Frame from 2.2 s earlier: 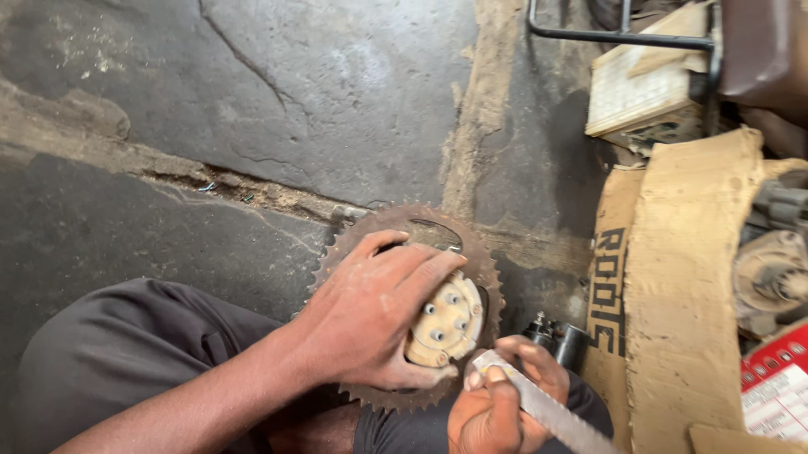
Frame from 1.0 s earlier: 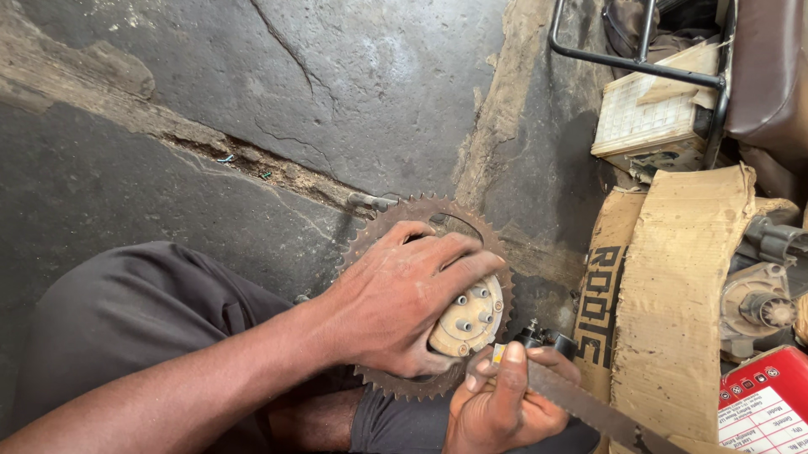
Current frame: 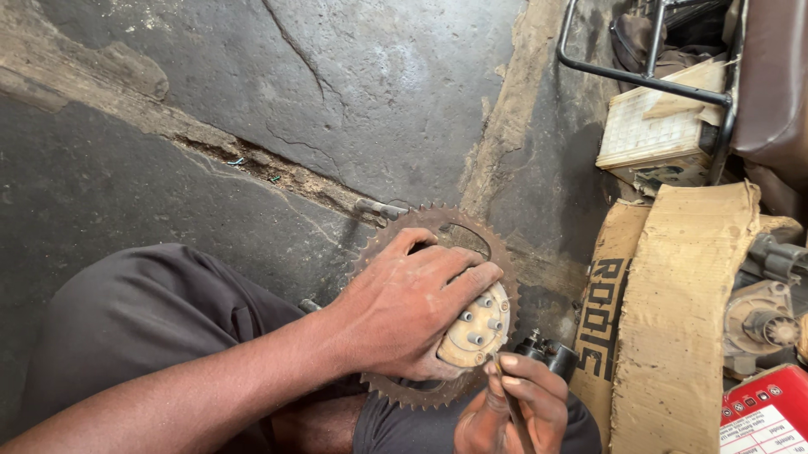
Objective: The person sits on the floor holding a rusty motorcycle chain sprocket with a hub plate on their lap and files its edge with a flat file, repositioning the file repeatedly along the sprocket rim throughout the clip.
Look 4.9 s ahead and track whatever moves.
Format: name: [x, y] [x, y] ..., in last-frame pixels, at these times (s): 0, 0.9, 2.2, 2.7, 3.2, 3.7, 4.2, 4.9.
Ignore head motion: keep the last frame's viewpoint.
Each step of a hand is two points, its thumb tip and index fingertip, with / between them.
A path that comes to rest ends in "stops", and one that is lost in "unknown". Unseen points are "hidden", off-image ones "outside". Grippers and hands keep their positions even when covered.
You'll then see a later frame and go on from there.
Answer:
flat serrated metal file blade: [515, 410] [531, 427] [522, 403] [536, 409] [536, 402] [551, 407] [543, 405] [540, 415]
right hand: [506, 372]/[519, 381] [521, 367]/[522, 361] [514, 365]/[518, 370] [514, 361]/[521, 364] [515, 358]/[526, 362] [530, 363]/[543, 373] [513, 364]/[527, 366] [517, 361]/[528, 365]

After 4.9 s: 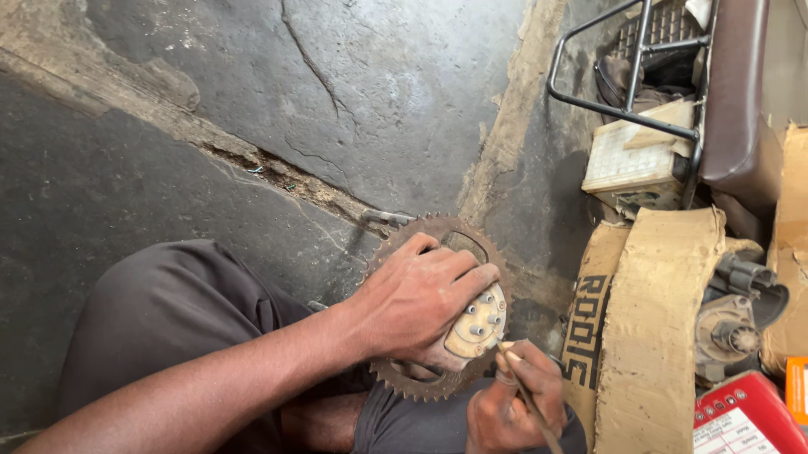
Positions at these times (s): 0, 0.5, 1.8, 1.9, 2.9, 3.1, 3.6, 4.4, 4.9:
round beige hub plate with rusty sprocket: [472, 320] [471, 322] [472, 321] [471, 320] [477, 314] [477, 315] [478, 317] [475, 301] [472, 317]
flat serrated metal file blade: [532, 404] [529, 415] [508, 424] [523, 419] [569, 396] [557, 404] [572, 410] [533, 391] [566, 397]
left hand: [465, 366]/[493, 271] [463, 369]/[494, 272] [463, 369]/[495, 272] [462, 366]/[495, 270] [476, 365]/[499, 266] [479, 367]/[495, 267] [483, 365]/[503, 271] [475, 300]/[504, 248] [470, 355]/[499, 270]
right hand: [511, 357]/[521, 359] [514, 369]/[515, 362] [511, 367]/[507, 368] [509, 368]/[507, 368] [519, 364]/[536, 353] [516, 370]/[544, 347] [515, 373]/[536, 346] [522, 371]/[530, 366] [532, 368]/[529, 359]

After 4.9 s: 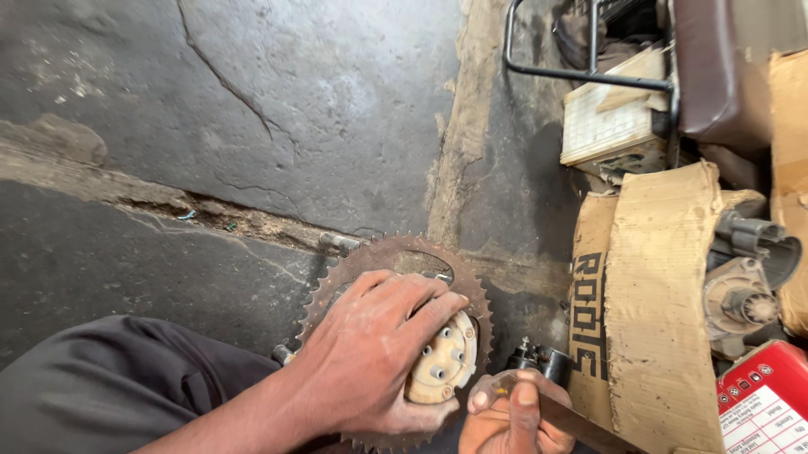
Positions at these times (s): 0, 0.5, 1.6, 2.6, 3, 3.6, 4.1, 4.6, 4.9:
flat serrated metal file blade: [571, 422] [526, 450] outside [548, 408] [523, 402] [523, 427] [520, 442] [526, 450] [525, 453]
right hand: [527, 391]/[522, 381] [486, 396]/[496, 388] [510, 402]/[498, 433] [523, 384]/[499, 391] [517, 393]/[513, 379] [497, 402]/[481, 409] [495, 405]/[480, 406] [502, 406]/[482, 414] [495, 404]/[479, 414]

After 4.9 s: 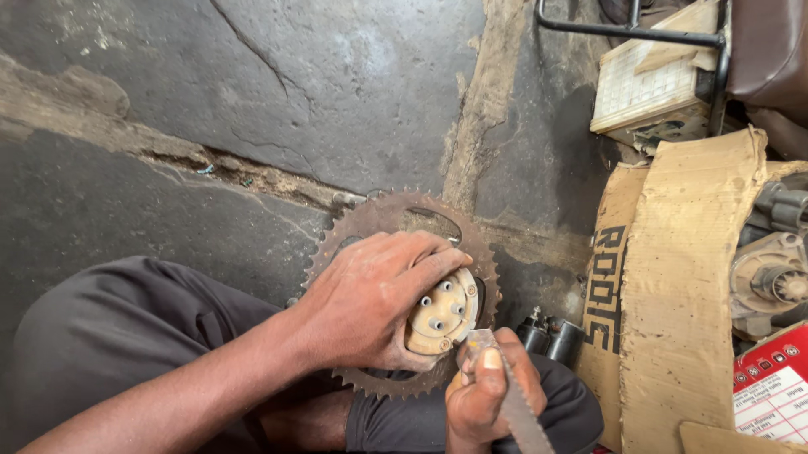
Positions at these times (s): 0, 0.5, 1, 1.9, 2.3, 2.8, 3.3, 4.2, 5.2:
left hand: [432, 348]/[463, 258] [441, 347]/[463, 258] [448, 350]/[462, 258] [442, 350]/[461, 261] [448, 352]/[461, 259] [447, 348]/[460, 260] [447, 348]/[460, 260] [449, 349]/[459, 260] [454, 353]/[462, 262]
right hand: [491, 356]/[476, 366] [492, 353]/[478, 366] [500, 355]/[482, 354] [502, 358]/[486, 348] [510, 351]/[491, 339] [506, 354]/[488, 352] [506, 356]/[486, 355] [503, 358]/[482, 363] [510, 357]/[495, 361]

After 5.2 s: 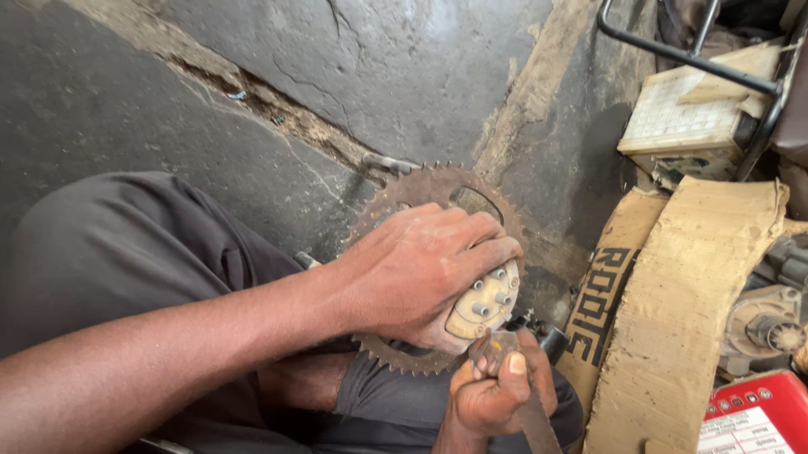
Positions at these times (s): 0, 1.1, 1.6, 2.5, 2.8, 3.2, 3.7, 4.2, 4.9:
round beige hub plate with rusty sprocket: [480, 298] [478, 296] [478, 289] [476, 295] [473, 293] [464, 295] [462, 296] [465, 288] [468, 288]
flat serrated metal file blade: [530, 406] [526, 395] [491, 380] [490, 375] [506, 387] [531, 420] [533, 423] [497, 399] [477, 344]
left hand: [484, 341]/[515, 254] [480, 338]/[511, 249] [478, 320]/[509, 241] [467, 333]/[516, 246] [462, 339]/[516, 246] [423, 340]/[516, 254] [443, 360]/[501, 250] [444, 337]/[500, 248] [451, 333]/[506, 242]
right hand: [526, 354]/[503, 354] [522, 353]/[495, 352] [492, 391]/[481, 389] [494, 350]/[475, 335] [496, 350]/[502, 330] [513, 357]/[488, 359] [496, 328]/[485, 327] [492, 327]/[470, 334] [487, 322]/[465, 303]

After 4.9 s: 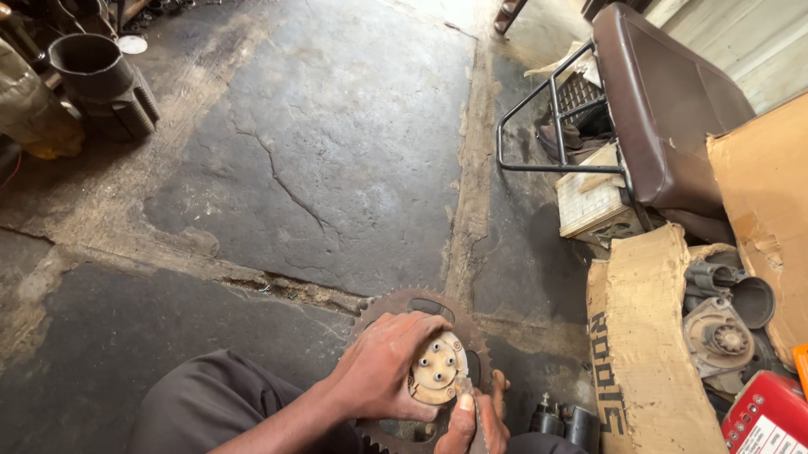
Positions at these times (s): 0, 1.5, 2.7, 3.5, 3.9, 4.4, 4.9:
flat serrated metal file blade: [476, 422] outside outside outside outside outside [505, 445]
right hand: [473, 397]/[459, 392] [476, 409]/[468, 394] [477, 409]/[465, 427] [475, 408]/[467, 434] [481, 406]/[469, 426] [479, 414]/[468, 424] [504, 436]/[501, 412]

